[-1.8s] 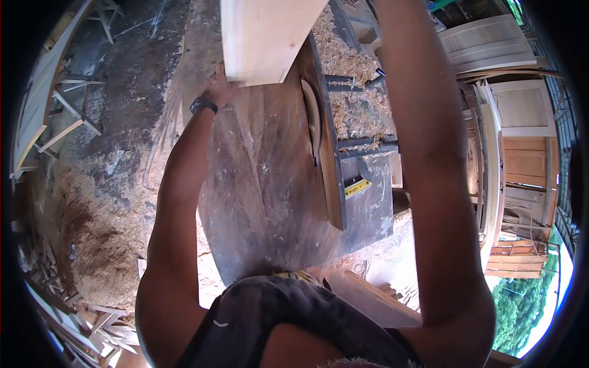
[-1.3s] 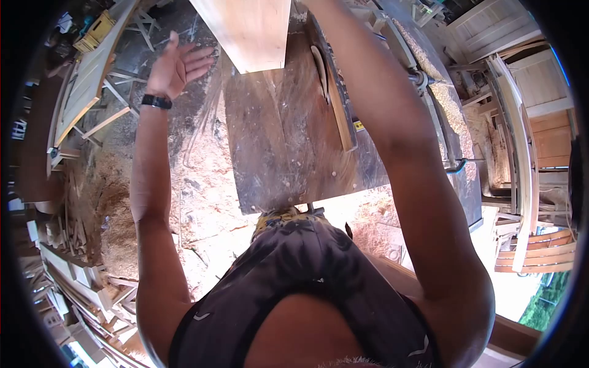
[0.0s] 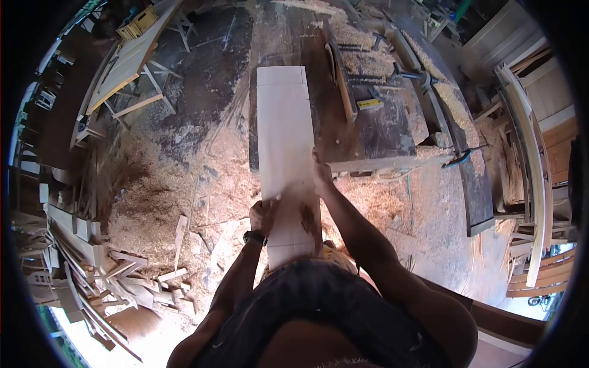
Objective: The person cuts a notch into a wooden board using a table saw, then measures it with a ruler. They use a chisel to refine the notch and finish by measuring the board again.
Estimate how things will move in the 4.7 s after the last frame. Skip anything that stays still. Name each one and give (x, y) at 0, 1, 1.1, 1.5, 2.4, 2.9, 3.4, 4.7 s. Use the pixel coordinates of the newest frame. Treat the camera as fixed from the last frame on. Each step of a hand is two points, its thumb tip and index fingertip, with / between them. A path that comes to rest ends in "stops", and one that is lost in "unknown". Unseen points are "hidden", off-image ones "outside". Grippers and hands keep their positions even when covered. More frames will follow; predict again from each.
pale wooden board with a dark knot: (288, 166) (330, 37) (329, 38) (321, 40) (316, 67) (317, 45) (311, 39) (339, 72)
left hand: (277, 197)/(273, 205) (315, 106)/(305, 91) (313, 107)/(307, 96) (312, 119)/(308, 108) (311, 124)/(305, 113) (301, 33)/(287, 38) (303, 33)/(292, 40) (301, 46)/(301, 46)
right hand: (317, 149)/(313, 155) (394, 48)/(368, 45) (395, 48)/(368, 48) (391, 51)/(368, 59) (386, 46)/(366, 52) (355, 133)/(351, 126) (353, 131)/(352, 129) (420, 34)/(386, 38)

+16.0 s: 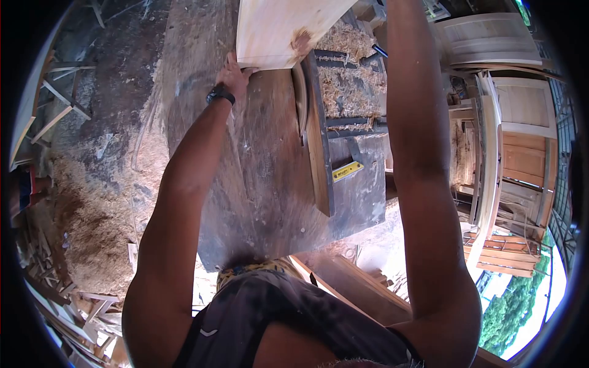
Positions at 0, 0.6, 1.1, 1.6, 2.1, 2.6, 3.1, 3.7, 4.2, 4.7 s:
pale wooden board with a dark knot: hidden outside (130, 22) (340, 212) (316, 252) (347, 236) (389, 198) (377, 199) stops

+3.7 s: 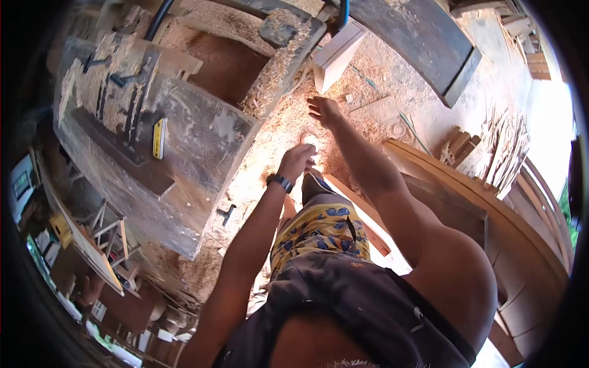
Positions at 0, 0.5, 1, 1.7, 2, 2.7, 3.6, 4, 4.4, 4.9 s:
thick wooden board with reddish grain: hidden hidden hidden (367, 260) (368, 263) (340, 265) (290, 298) (278, 298) (248, 270) (205, 261)
left hand: (313, 147)/(315, 148) (266, 230)/(266, 232) (266, 232)/(265, 229) (235, 271)/(234, 267) (261, 281)/(259, 276) (272, 292)/(267, 286) (259, 269)/(267, 260) (240, 279)/(247, 273) (215, 291)/(222, 276) (183, 286)/(187, 282)
right hand: (316, 98)/(312, 97) (294, 91)/(292, 88) (326, 155)/(324, 155) (380, 265)/(391, 259) (379, 266)/(390, 260) (340, 267)/(349, 259) (347, 340)/(341, 343) (348, 330)/(352, 325) (366, 288)/(368, 276) (294, 270)/(296, 261)

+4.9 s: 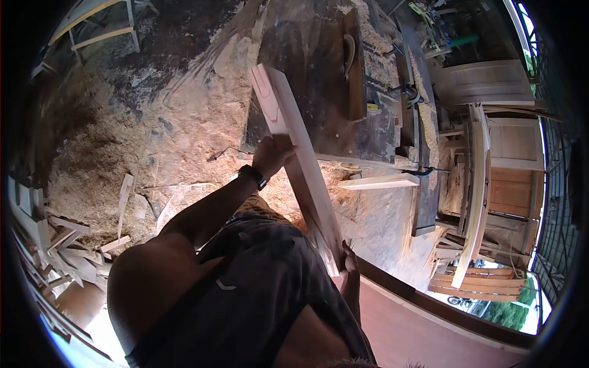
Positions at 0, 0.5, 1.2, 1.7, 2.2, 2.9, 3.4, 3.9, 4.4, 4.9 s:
thick wooden board with reddish grain: (301, 166) (313, 123) (320, 126) (310, 118) (311, 122) (337, 123) (323, 88) (313, 97) (313, 95) (314, 90)
try square ruler with yellow handle: (373, 107) (373, 107) (373, 107) (369, 107) (370, 144) (390, 142) (356, 124) (235, 21) (236, 4) (245, 5)
left hand: (296, 148)/(291, 151) (322, 132)/(308, 101) (337, 164)/(315, 130) (325, 164)/(310, 136) (330, 165)/(309, 138) (369, 175)/(347, 178) (348, 72)/(370, 88) (266, 12)/(257, 11) (254, 17)/(262, 7) (256, 12)/(263, 8)
right hand: (347, 239)/(333, 240) (346, 212)/(333, 210) (362, 151)/(364, 141) (362, 114)/(364, 100) (366, 148)/(373, 137) (379, 144)/(384, 140) (366, 146)/(378, 127) (313, 130)/(330, 110) (314, 124)/(331, 110) (328, 127)/(338, 99)

